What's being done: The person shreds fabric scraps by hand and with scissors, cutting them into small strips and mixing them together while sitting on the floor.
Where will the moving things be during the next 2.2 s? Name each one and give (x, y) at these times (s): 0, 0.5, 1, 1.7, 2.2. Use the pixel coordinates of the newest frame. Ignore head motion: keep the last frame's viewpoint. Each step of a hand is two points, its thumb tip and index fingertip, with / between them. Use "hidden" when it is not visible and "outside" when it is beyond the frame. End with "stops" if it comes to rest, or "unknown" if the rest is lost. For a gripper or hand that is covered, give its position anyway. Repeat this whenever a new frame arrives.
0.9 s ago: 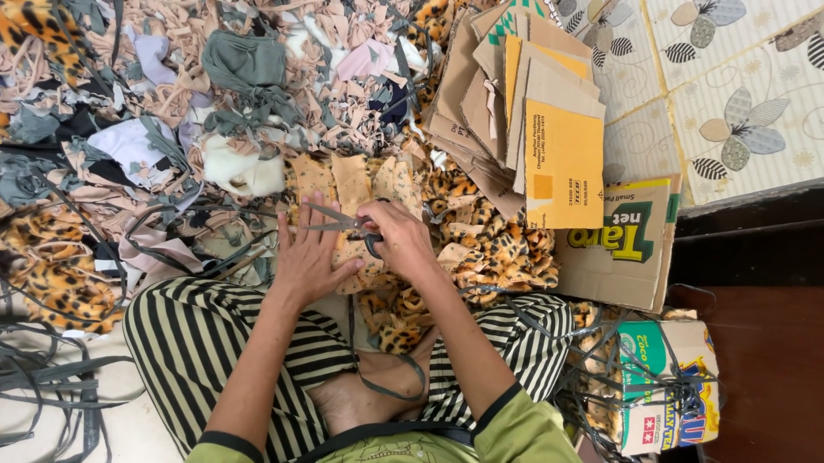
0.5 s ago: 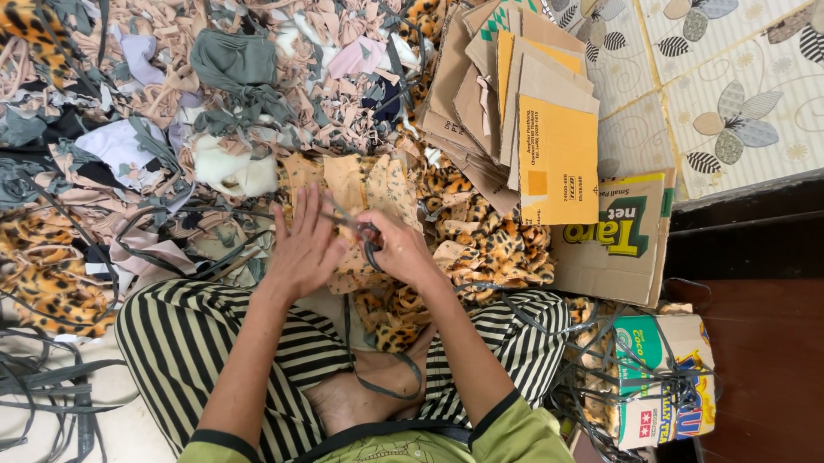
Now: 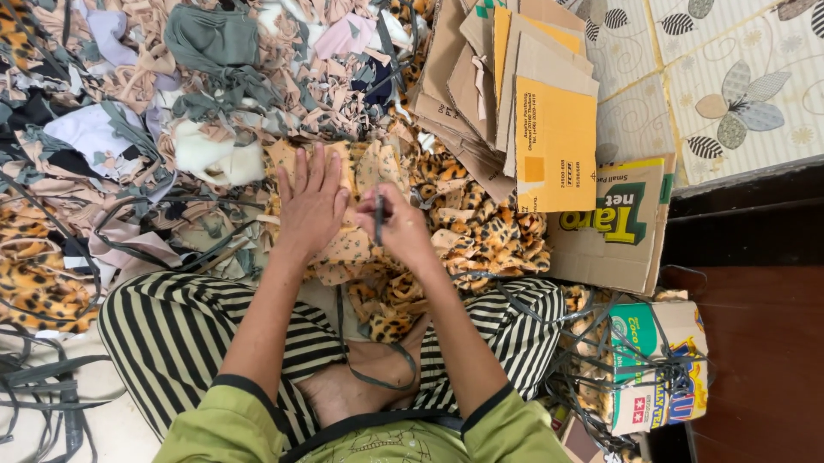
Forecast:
metal scissors with black handles: (379, 210) (419, 221) (447, 227) (440, 219) (450, 238)
left hand: (347, 191)/(339, 156) (431, 242)/(423, 214) (375, 215)/(377, 191) (340, 212)/(331, 184) (328, 206)/(324, 171)
right hand: (354, 221)/(365, 199) (416, 248)/(421, 237) (446, 258)/(455, 237) (434, 226)/(440, 212) (329, 203)/(330, 168)

